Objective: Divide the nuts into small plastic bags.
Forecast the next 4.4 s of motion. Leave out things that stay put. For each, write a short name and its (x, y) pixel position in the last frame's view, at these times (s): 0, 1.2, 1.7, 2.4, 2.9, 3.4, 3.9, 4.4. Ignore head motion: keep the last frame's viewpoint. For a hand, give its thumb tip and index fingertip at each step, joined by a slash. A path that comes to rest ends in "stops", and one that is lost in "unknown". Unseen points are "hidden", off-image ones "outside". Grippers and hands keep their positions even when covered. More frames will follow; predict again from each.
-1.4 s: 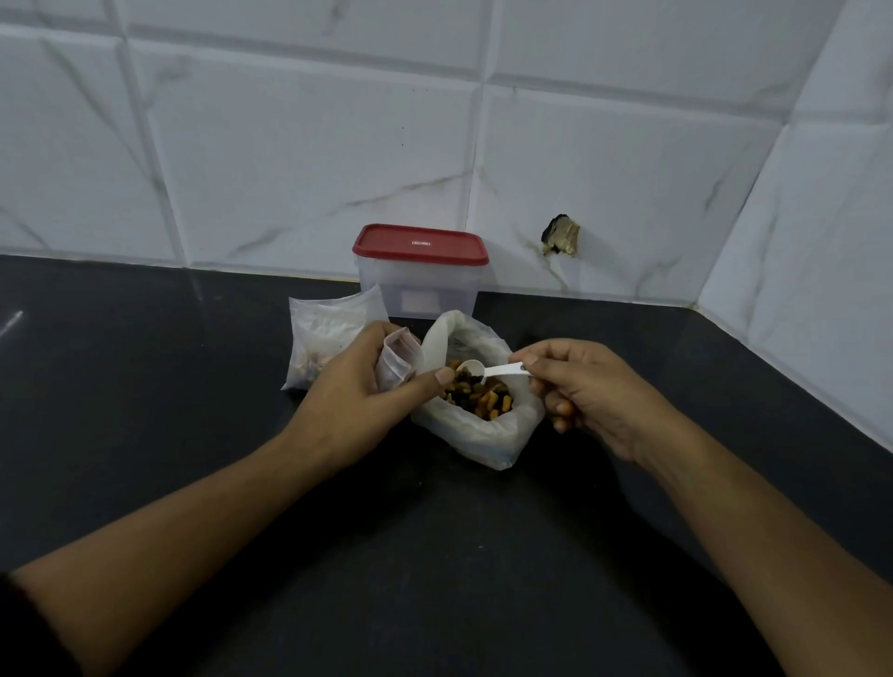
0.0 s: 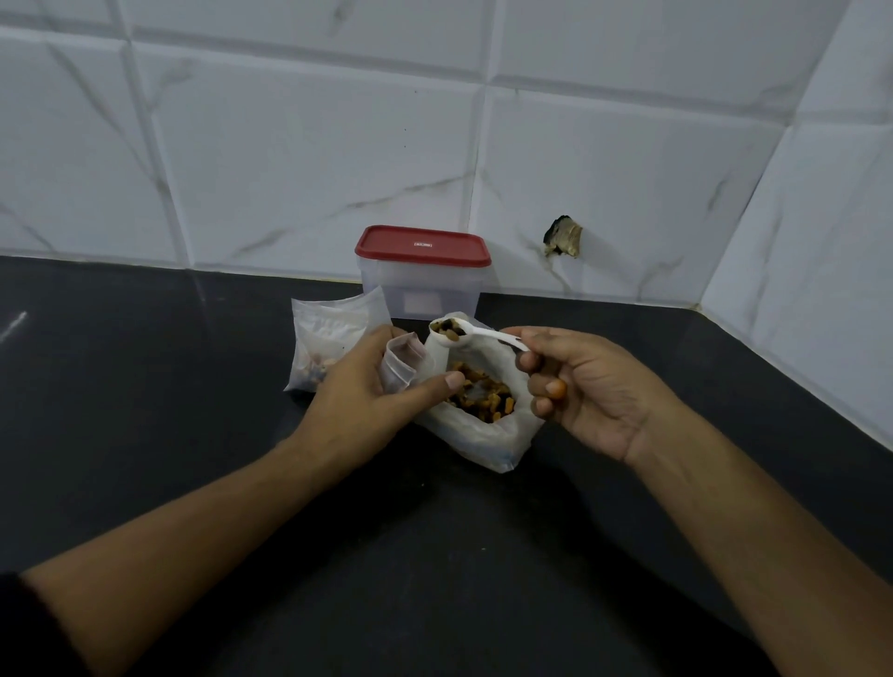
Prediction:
white plastic measuring spoon: (472, 331) (424, 374) (481, 314) (474, 368) (475, 382) (479, 385) (490, 382) (467, 337)
left hand: (453, 376)/(432, 343) (460, 373)/(432, 338) (448, 370)/(423, 332) (424, 384)/(410, 332) (428, 380)/(411, 332) (429, 374)/(410, 330) (436, 373)/(421, 336) (445, 379)/(425, 342)
right hand: (523, 339)/(496, 337) (471, 364)/(452, 357) (532, 324)/(513, 325) (495, 364)/(484, 364) (509, 363)/(498, 385) (517, 371)/(506, 383) (526, 373)/(517, 389) (514, 335)/(498, 343)

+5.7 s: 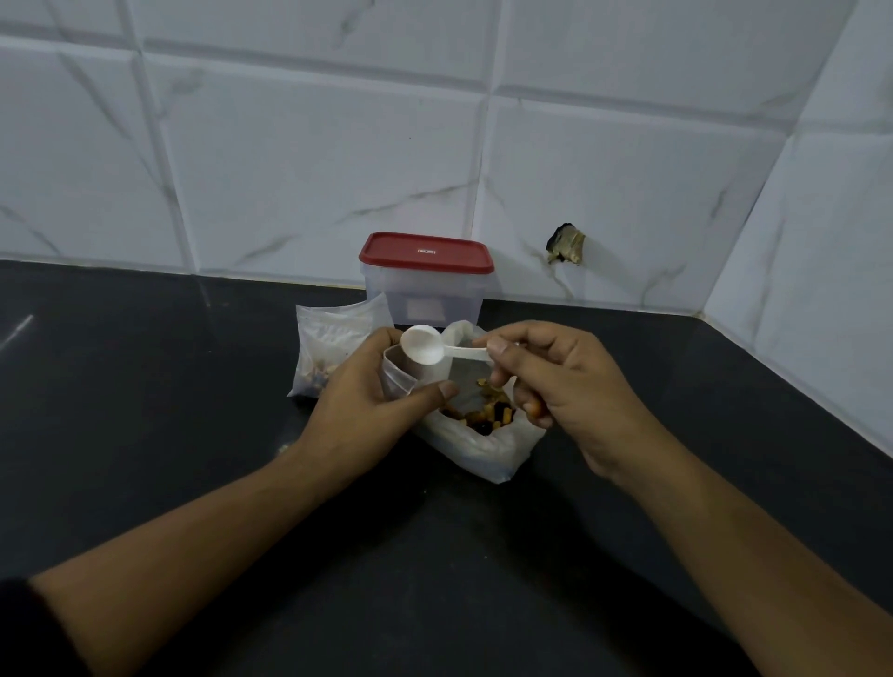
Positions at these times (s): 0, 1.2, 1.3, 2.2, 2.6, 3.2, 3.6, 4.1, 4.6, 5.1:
white plastic measuring spoon: (445, 349) (509, 377) (506, 372) (487, 379) (483, 399) (503, 389) (487, 398) (480, 401) (493, 347) (431, 385)
left hand: (451, 386)/(430, 347) (435, 395)/(423, 351) (436, 394)/(422, 351) (432, 393)/(421, 350) (427, 392)/(418, 349) (432, 390)/(419, 348) (432, 390)/(421, 349) (431, 390)/(419, 349) (441, 389)/(428, 349) (455, 392)/(434, 358)
right hand: (498, 345)/(479, 344) (518, 357)/(511, 365) (517, 354)/(512, 363) (509, 363)/(500, 367) (516, 395)/(501, 392) (528, 363)/(516, 377) (518, 378)/(509, 391) (515, 385)/(501, 398) (534, 342)/(512, 349) (470, 381)/(449, 373)

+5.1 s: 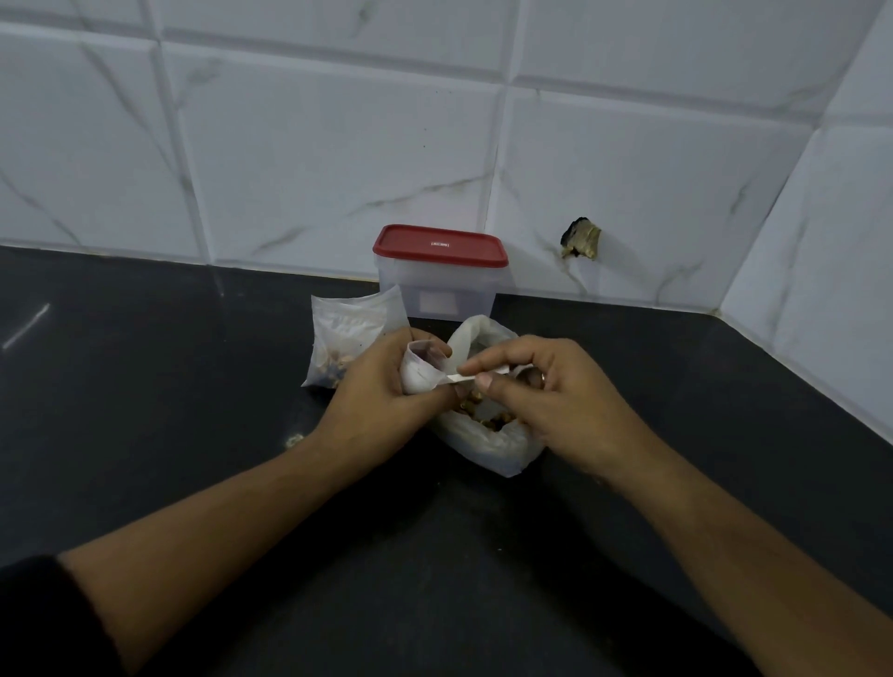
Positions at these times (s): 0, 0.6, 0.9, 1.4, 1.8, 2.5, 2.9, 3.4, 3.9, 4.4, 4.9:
white plastic measuring spoon: (446, 377) (472, 340) (508, 373) (499, 384) (498, 399) (517, 367) (482, 380) (502, 391) (502, 385) (506, 355) (441, 371)
small clear zip bag: (423, 367) (418, 362) (413, 360) (407, 352) (408, 353) (413, 358) (410, 356) (412, 356) (414, 357) (417, 360) (420, 366)
left hand: (471, 385)/(449, 351) (461, 376)/(443, 340) (440, 384)/(431, 342) (432, 375)/(424, 339) (438, 372)/(428, 339) (441, 376)/(430, 340) (433, 378)/(428, 343) (437, 375)/(428, 340) (444, 377)/(432, 341) (457, 379)/(440, 344) (463, 382)/(444, 350)
right hand: (486, 373)/(464, 365) (523, 340)/(500, 339) (538, 362)/(526, 368) (527, 375)/(510, 370) (532, 392)/(512, 389) (544, 360)/(524, 357) (513, 382)/(487, 376) (528, 377)/(506, 380) (542, 378)/(518, 381) (549, 352)/(524, 353) (485, 378)/(457, 366)

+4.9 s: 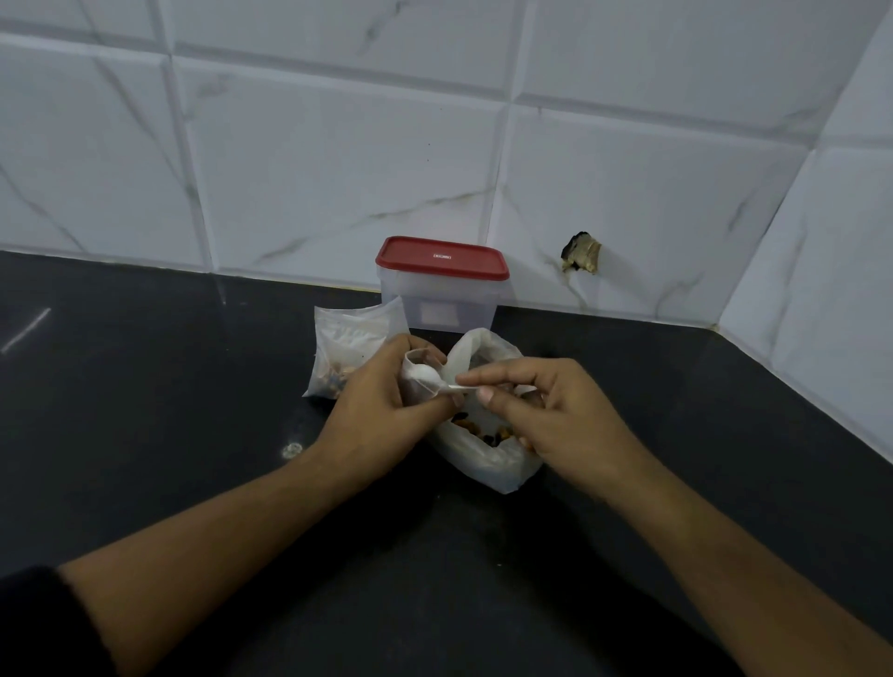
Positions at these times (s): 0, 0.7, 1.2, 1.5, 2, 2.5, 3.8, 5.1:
white plastic measuring spoon: (442, 384) (476, 354) (474, 355) (454, 368) (485, 352) (509, 387) (473, 398) (473, 398)
small clear zip bag: (421, 378) (423, 376) (423, 377) (423, 383) (423, 376) (420, 376) (350, 334) (371, 383)
left hand: (464, 395)/(446, 362) (462, 394)/(448, 352) (467, 394)/(448, 355) (468, 397)/(446, 361) (465, 393)/(445, 352) (464, 390)/(443, 354) (300, 264)/(325, 277) (323, 271)/(357, 296)
right hand: (486, 392)/(459, 379) (521, 363)/(501, 351) (518, 369)/(498, 357) (495, 386)/(474, 373) (525, 363)/(506, 351) (537, 390)/(522, 387) (370, 313)/(369, 317) (386, 367)/(385, 367)

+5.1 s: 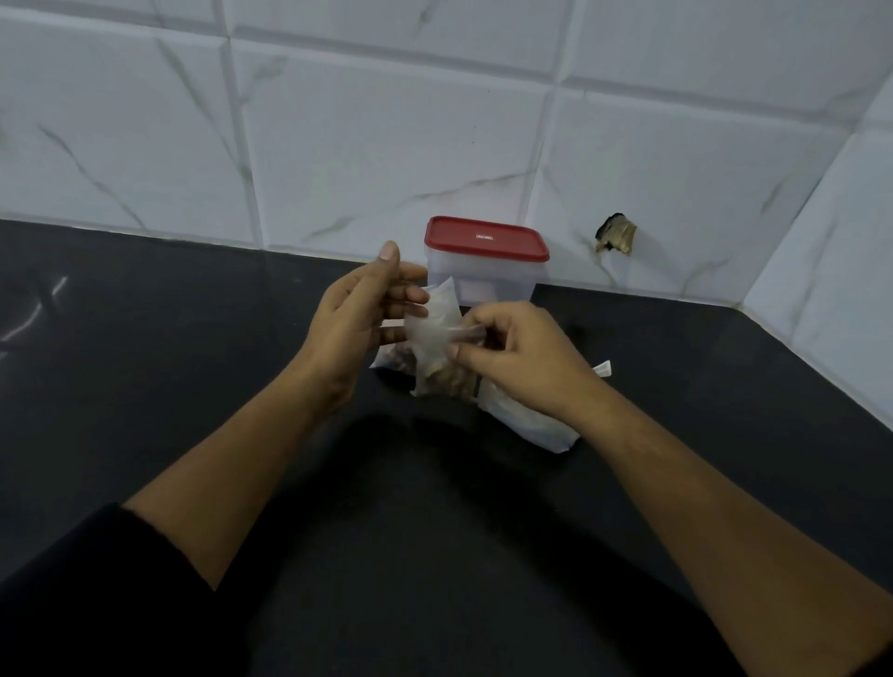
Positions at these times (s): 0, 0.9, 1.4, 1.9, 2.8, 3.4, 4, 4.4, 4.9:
small clear zip bag: (444, 359) (474, 339) (489, 334) (487, 338) (480, 347) (470, 353) (486, 347) (492, 348) (486, 340)
left hand: (408, 261)/(430, 282) (448, 311)/(444, 316) (457, 311)/(459, 315) (462, 316)/(462, 317) (471, 322)/(473, 320) (474, 326)/(476, 324) (465, 326)/(463, 325) (462, 318)/(461, 320) (464, 316)/(468, 306)
right hand: (456, 344)/(454, 345) (508, 319)/(508, 320) (515, 311)/(514, 307) (508, 314)/(503, 309) (501, 324)/(496, 316) (499, 324)/(496, 319) (497, 326)/(497, 316) (498, 325)/(498, 316) (508, 319)/(508, 316)

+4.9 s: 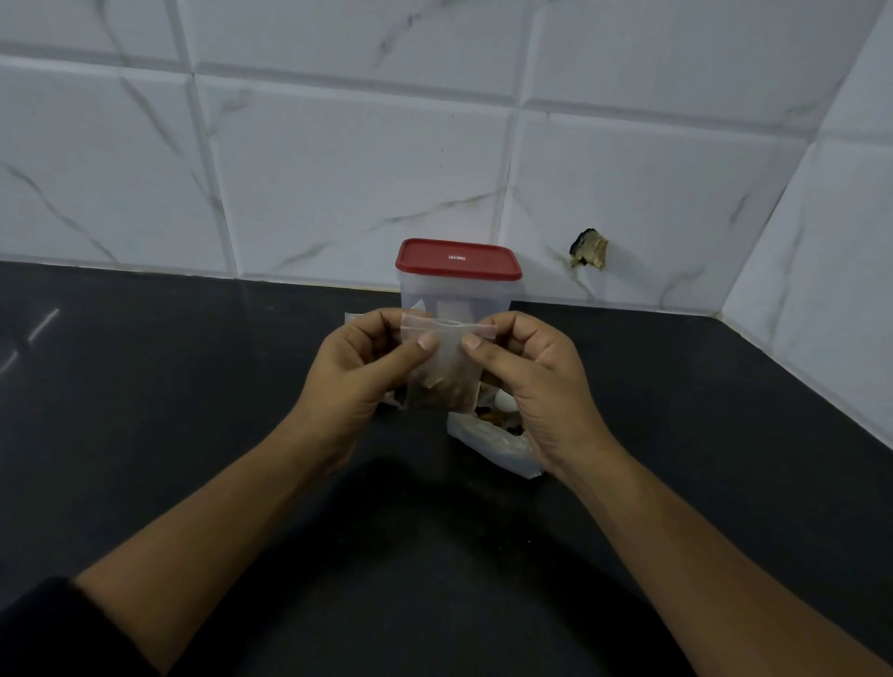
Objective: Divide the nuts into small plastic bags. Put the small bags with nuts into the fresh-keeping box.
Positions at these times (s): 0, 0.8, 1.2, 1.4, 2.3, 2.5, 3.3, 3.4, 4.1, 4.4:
white plastic measuring spoon: (507, 401) (507, 401) (507, 401) (507, 401) (507, 401) (507, 401) (529, 406) (541, 366) (540, 312) (537, 304)
small clear zip bag: (445, 366) (451, 377) (444, 361) (435, 368) (438, 361) (411, 361) (365, 371) stops
left hand: (422, 342)/(429, 330) (436, 349)/(438, 348) (421, 328)/(427, 335) (435, 334)/(440, 334) (400, 329)/(407, 333) (375, 326)/(384, 334) (484, 369)/(481, 338) (507, 357)/(499, 332) (487, 331)/(494, 332) (492, 334)/(497, 331)
right hand: (470, 343)/(469, 339) (452, 347)/(449, 342) (477, 331)/(474, 331) (470, 339)/(465, 339) (478, 335)/(469, 340) (497, 337)/(493, 338) (561, 396)/(544, 392) (569, 372)/(554, 368) (547, 317)/(549, 318) (531, 315)/(544, 322)

